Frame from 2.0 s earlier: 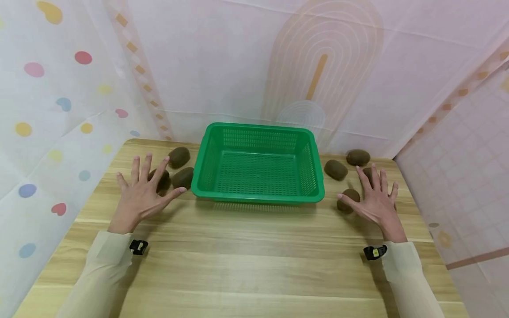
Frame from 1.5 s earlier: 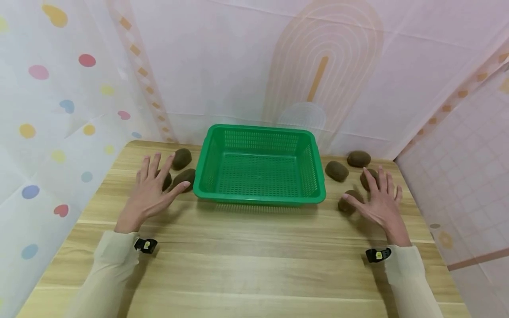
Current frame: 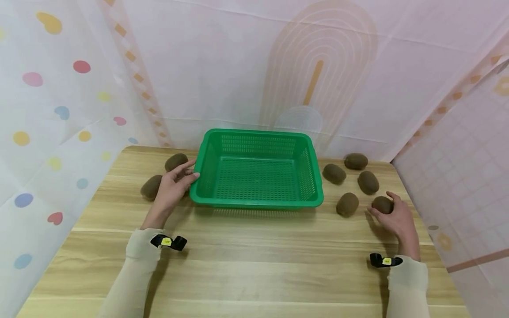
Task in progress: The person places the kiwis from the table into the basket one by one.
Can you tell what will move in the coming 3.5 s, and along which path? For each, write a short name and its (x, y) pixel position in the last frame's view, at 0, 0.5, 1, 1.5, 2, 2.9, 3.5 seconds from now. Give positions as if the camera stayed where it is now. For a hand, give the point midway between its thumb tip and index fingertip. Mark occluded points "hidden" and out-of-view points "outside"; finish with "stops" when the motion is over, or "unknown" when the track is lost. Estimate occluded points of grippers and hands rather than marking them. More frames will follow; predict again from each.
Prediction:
brown kiwi: (383, 205) (382, 206) (378, 203) (375, 197) (368, 192) (351, 184) (334, 173)
right hand: (366, 198) (364, 201) (361, 197) (359, 190) (353, 186) (335, 178) (319, 168)

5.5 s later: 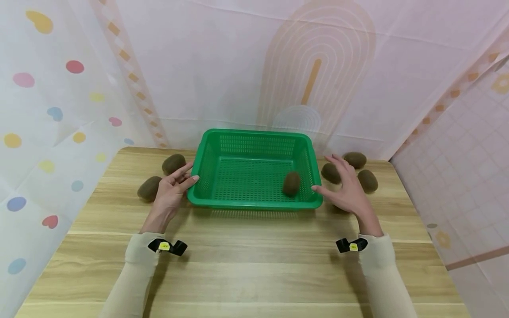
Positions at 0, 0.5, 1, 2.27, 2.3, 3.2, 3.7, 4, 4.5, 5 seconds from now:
brown kiwi: hidden (345, 203) (345, 203) (347, 201) (347, 201) (346, 191) (342, 183) (338, 179) (328, 174) (313, 171)
right hand: (307, 171) (319, 174) (326, 183) (331, 194) (331, 194) (330, 185) (324, 178) (320, 175) (311, 170) (296, 167)

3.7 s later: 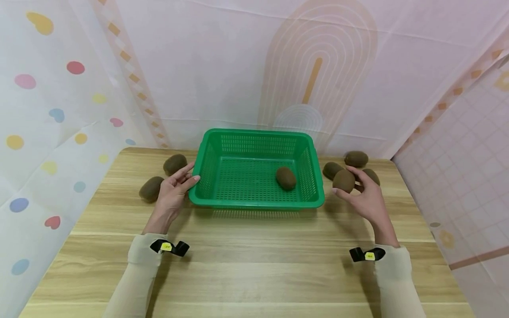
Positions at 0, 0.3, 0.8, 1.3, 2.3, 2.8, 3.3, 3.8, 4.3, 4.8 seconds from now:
brown kiwi: (344, 182) (339, 179) (330, 174) (315, 171) (287, 194) stops
right hand: (326, 177) (322, 174) (312, 170) (298, 166) (292, 170) (302, 167) (320, 162) unknown

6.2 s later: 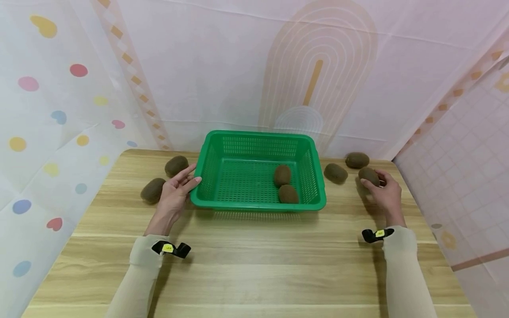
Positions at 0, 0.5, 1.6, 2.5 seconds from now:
brown kiwi: (368, 178) (365, 174) (340, 157) (316, 143)
right hand: (356, 173) (352, 170) (326, 155) (301, 142)

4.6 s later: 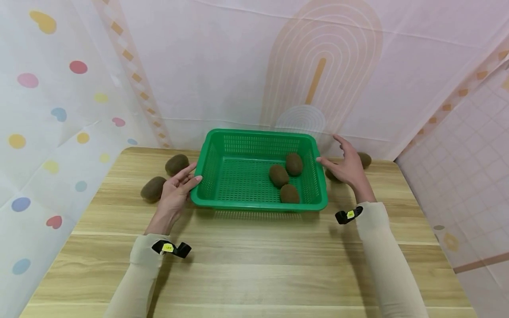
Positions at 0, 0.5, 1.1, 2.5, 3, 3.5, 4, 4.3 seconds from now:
brown kiwi: (334, 173) (334, 173) (337, 172) (338, 165) (336, 159) (327, 157) (315, 158) (298, 173)

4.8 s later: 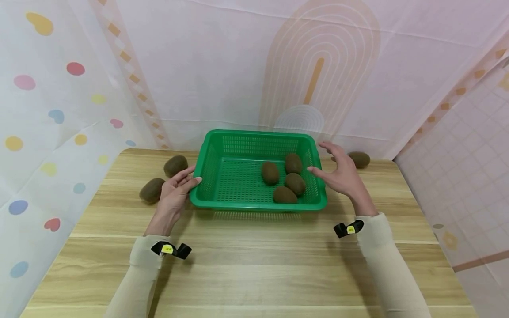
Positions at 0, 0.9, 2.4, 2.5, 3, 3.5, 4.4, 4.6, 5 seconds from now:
brown kiwi: (359, 160) (359, 160) (359, 160) (359, 160) (358, 160) (359, 159) (350, 156) (348, 156) (343, 153)

